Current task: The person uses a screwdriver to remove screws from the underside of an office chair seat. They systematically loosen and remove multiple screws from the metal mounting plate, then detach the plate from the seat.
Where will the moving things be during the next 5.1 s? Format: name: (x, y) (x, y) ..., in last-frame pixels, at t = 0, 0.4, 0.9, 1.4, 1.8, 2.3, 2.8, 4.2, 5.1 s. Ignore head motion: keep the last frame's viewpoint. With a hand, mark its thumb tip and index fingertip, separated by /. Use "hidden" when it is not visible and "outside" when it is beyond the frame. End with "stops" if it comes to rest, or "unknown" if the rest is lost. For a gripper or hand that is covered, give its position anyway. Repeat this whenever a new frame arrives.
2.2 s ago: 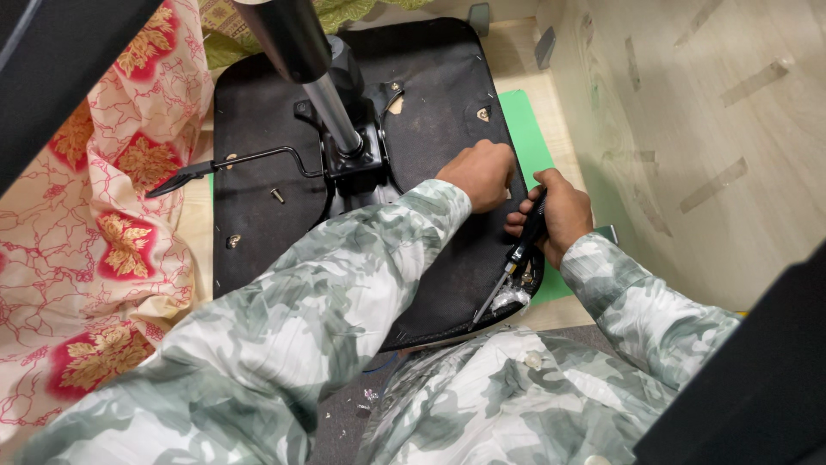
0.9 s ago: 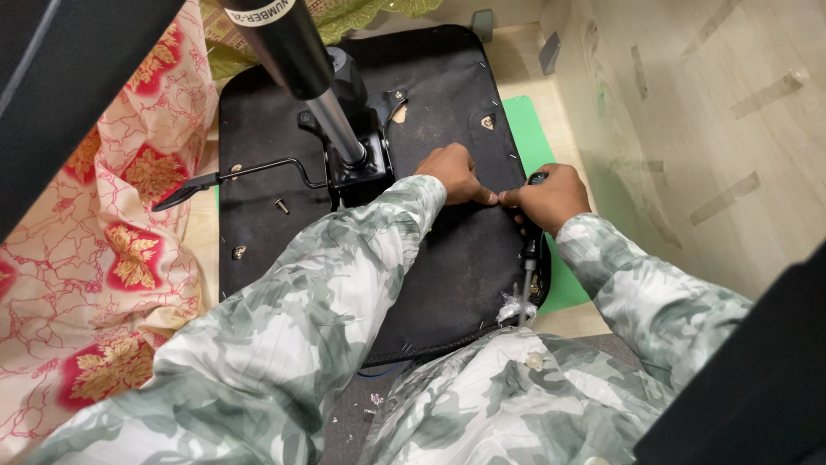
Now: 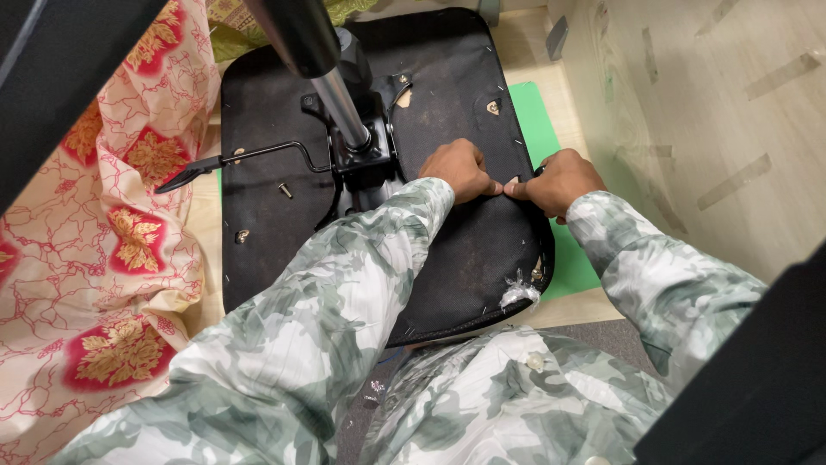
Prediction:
black-handled screwdriver: (539, 213) (539, 215) (535, 210) (534, 214) (533, 217) (513, 226) (468, 195) (476, 196) (478, 194)
left hand: (500, 191)/(480, 185) (497, 185)/(477, 183) (499, 185)/(481, 181) (498, 181)/(478, 179) (497, 181)/(474, 177) (436, 186)/(421, 165) (356, 211)/(343, 201) (349, 216)/(342, 198) (349, 218)/(343, 204)
right hand: (503, 191)/(546, 178) (502, 186)/(546, 169) (503, 193)/(535, 175) (505, 187)/(537, 174) (504, 186)/(533, 177) (483, 197)/(504, 187) (413, 190)/(430, 183) (418, 188)/(438, 185) (422, 190)/(436, 189)

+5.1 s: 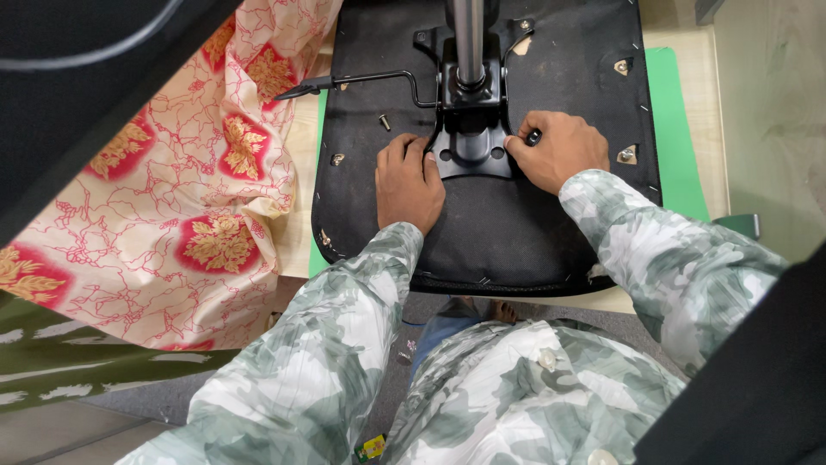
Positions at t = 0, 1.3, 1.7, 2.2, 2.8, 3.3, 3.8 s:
black-handled screwdriver: (568, 158) (589, 180) (593, 179) (581, 177) (554, 189) (554, 189) hidden
left hand: (431, 156)/(427, 141) (433, 152)/(418, 122) (422, 180)/(407, 136) (424, 180)/(410, 134) (418, 171)/(419, 145) (411, 150)/(418, 145) (413, 137)/(420, 137)
right hand: (509, 143)/(523, 146) (501, 140)/(517, 137) (502, 136)/(522, 129) (505, 144)/(505, 123) (482, 148)/(485, 135) (485, 152)/(489, 138) (456, 106)/(495, 90)

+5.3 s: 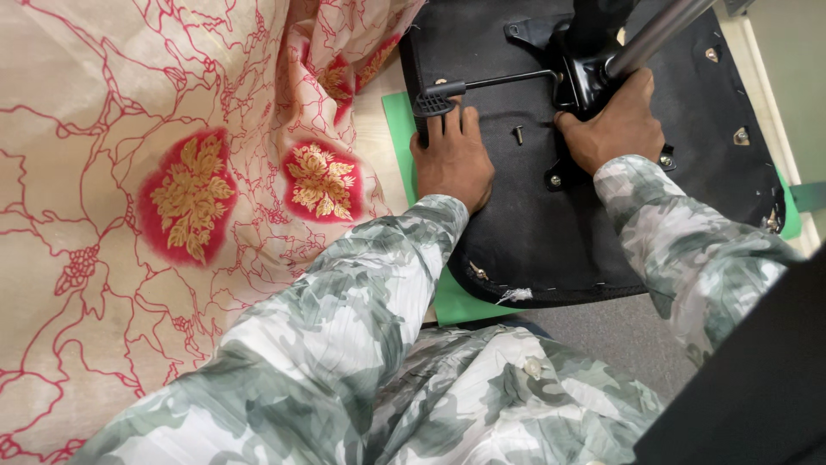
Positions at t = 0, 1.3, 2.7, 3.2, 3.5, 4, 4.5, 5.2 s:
black-handled screwdriver: hidden (569, 171) (700, 176) (689, 186) (686, 189) (690, 190) (694, 192) (695, 196)
left hand: (475, 144)/(469, 116) (528, 143)/(549, 122) (692, 170)/(682, 145) (674, 206)/(653, 159) (673, 206)/(651, 162) (675, 206)/(655, 163) stops
right hand: (562, 120)/(628, 86) (636, 145)/(624, 162) (736, 157)/(759, 137) (706, 140)/(703, 132) (698, 138)/(706, 138) (707, 143)/(704, 136) (721, 147)/(706, 132) (718, 147)/(712, 132)

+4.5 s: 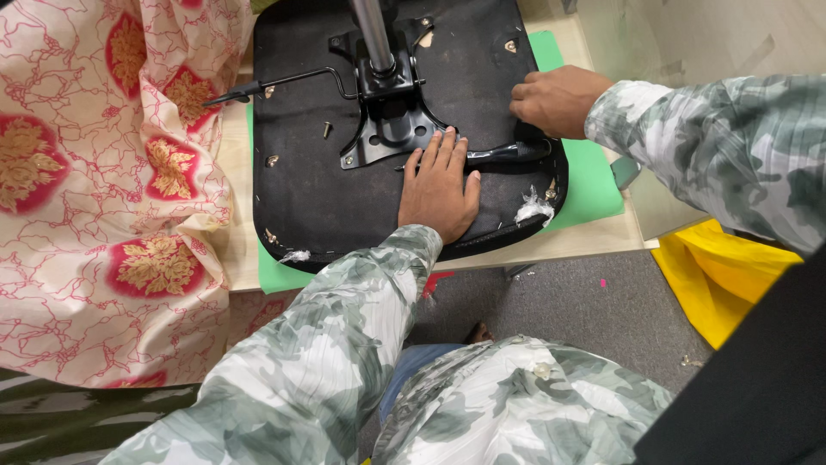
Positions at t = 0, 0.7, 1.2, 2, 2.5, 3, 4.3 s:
black-handled screwdriver: (474, 158) (473, 160) (471, 160) (529, 151) (560, 133) (563, 147) (555, 131)
left hand: (474, 175)/(460, 139) (469, 177)/(460, 139) (468, 175)/(459, 137) (518, 157)/(508, 124) (511, 126)/(520, 111) (502, 118)/(520, 107) (518, 125)/(520, 120)
right hand: (537, 120)/(524, 109) (533, 120)/(531, 109) (525, 110)/(530, 103) (546, 178)/(553, 157) (581, 138)/(586, 141) (578, 157)/(582, 161) (572, 143)/(562, 128)

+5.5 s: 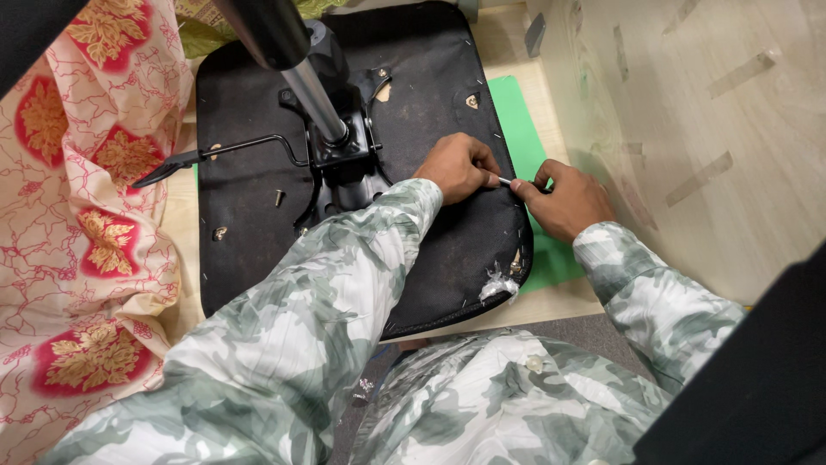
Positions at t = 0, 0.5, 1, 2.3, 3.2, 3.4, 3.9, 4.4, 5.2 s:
black-handled screwdriver: (527, 189) (523, 194) (532, 207) (457, 184) (387, 139) (392, 146) (402, 150) (392, 148) (413, 207)
left hand: (493, 181)/(494, 172) (489, 190)/(491, 181) (490, 178)/(487, 150) (377, 229)/(359, 210) (322, 216)/(319, 196) stops
right hand: (516, 187)/(541, 192) (510, 198)/(541, 201) (525, 192)/(536, 221) (455, 200)/(474, 199) (367, 138)/(386, 161) (374, 153)/(392, 169) (380, 178)/(402, 132) (385, 171)/(390, 137) (414, 227)/(413, 204)

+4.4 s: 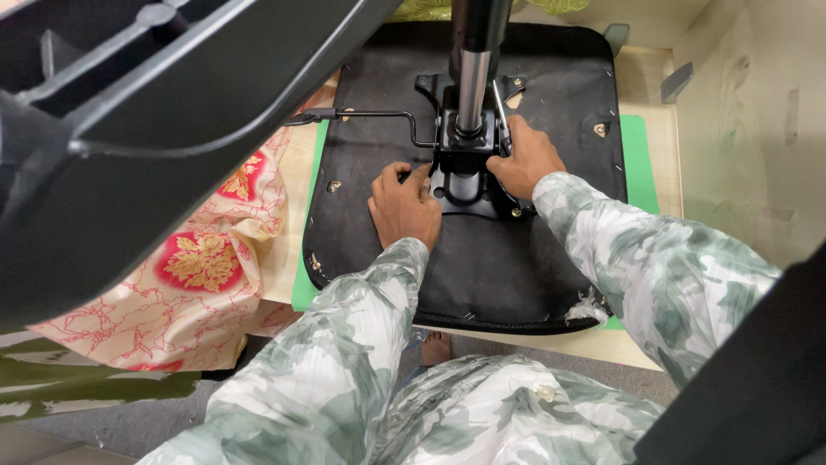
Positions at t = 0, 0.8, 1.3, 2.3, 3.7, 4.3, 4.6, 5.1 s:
black-handled screwdriver: (508, 142) (516, 202) (475, 218) (445, 231) (403, 185) (403, 181) (402, 177) (413, 187)
left hand: (425, 182)/(430, 168) (430, 185)/(428, 168) (431, 186)/(426, 168) (419, 194)/(423, 171) (363, 182)/(369, 199) (343, 177)/(355, 192) (341, 168)/(351, 189) (366, 185)/(370, 205)
right hand: (495, 161)/(509, 131) (513, 220)/(514, 199) (464, 209)/(460, 213) (445, 193)/(445, 213) (532, 159)/(524, 169) (524, 163)/(519, 172) (525, 166)/(521, 177) (524, 171)/(521, 180)

